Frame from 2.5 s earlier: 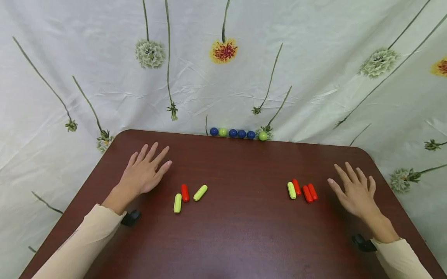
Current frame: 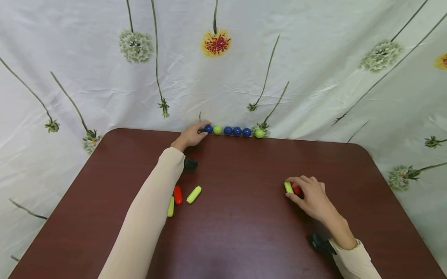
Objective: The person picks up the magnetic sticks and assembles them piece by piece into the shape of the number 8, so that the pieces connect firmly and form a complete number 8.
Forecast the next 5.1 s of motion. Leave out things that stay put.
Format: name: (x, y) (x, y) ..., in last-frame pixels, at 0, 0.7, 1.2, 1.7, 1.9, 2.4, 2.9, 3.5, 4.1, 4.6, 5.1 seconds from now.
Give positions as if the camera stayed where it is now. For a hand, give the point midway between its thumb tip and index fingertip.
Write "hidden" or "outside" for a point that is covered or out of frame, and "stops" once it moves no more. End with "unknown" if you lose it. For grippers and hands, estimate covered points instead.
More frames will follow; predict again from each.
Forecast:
blue magnetic ball: (208, 129) (206, 128) (204, 126) (204, 135) (211, 145) (227, 171) (238, 187) (240, 190) stops
yellow-green magnetic stick: (288, 188) (287, 189) (286, 190) (284, 189) (283, 189) (281, 190) (266, 189) (257, 192) (254, 192) stops
left hand: (201, 128) (200, 128) (197, 125) (198, 135) (205, 145) (221, 170) (232, 186) (234, 188) (234, 189) (236, 190) (238, 191)
right hand: (277, 188) (276, 190) (276, 191) (275, 191) (273, 191) (271, 192) (255, 192) (245, 194) (243, 193) stops

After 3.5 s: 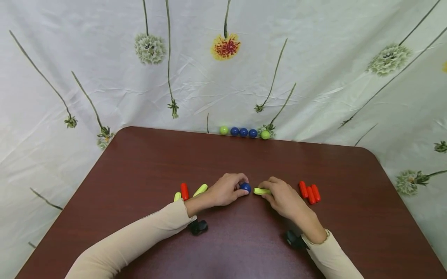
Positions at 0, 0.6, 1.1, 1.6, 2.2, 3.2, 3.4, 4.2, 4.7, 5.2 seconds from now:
green magnetic ball: (265, 135) (265, 135) (265, 135) (265, 135) (265, 135) (265, 135) (265, 135) (266, 137) (271, 147) (270, 168)
right hand: (251, 193) (249, 193) (249, 193) (247, 193) (256, 167) (255, 135) (255, 135) (255, 137) (259, 149) (259, 168)

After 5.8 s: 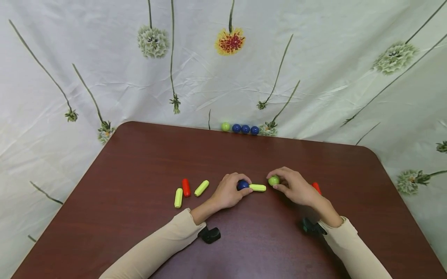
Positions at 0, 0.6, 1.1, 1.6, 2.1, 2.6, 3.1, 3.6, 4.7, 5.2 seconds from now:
green magnetic ball: (274, 181) (273, 186) (272, 188) stops
red magnetic stick: hidden (305, 184) (305, 184) (305, 184) (305, 184) (305, 184) (305, 184) (305, 184) (303, 188) (296, 189)
right hand: (261, 182) (260, 187) (259, 190) (259, 191) (259, 191) (259, 191) (264, 189) (291, 186) (293, 189) (285, 190)

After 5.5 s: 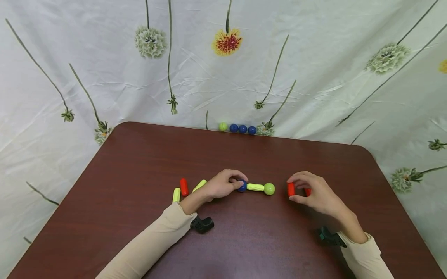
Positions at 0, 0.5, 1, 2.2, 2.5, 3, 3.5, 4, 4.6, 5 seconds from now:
red magnetic stick: (291, 189) (285, 190) (275, 195) (248, 204) (246, 203) (245, 201) stops
right hand: (280, 190) (274, 192) (263, 196) (237, 206) (235, 206) (233, 204) (231, 204) (237, 200) (248, 176) (248, 156)

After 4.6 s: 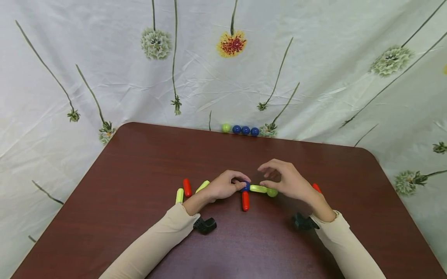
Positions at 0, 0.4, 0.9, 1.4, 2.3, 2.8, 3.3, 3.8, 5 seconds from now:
blue magnetic ball: (255, 132) (255, 132) (255, 132) (255, 132) (255, 132) (259, 135) (261, 138) (268, 149) (262, 202)
right hand: (251, 177) (251, 157) (251, 141) (251, 134) (245, 132) (249, 135) (250, 138) (257, 151) (251, 206)

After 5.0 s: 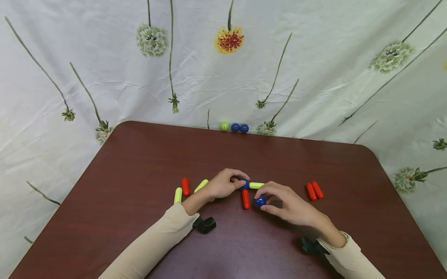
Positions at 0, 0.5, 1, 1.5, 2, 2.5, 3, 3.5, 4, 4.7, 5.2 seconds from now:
blue magnetic ball: (261, 201) (255, 210) (252, 213) (250, 214) (249, 215) (248, 216) (246, 216) stops
right hand: (250, 205) (245, 213) (243, 216) (241, 216) (240, 217) (239, 217) (239, 217) (238, 217) (239, 216) (259, 199) (277, 187)

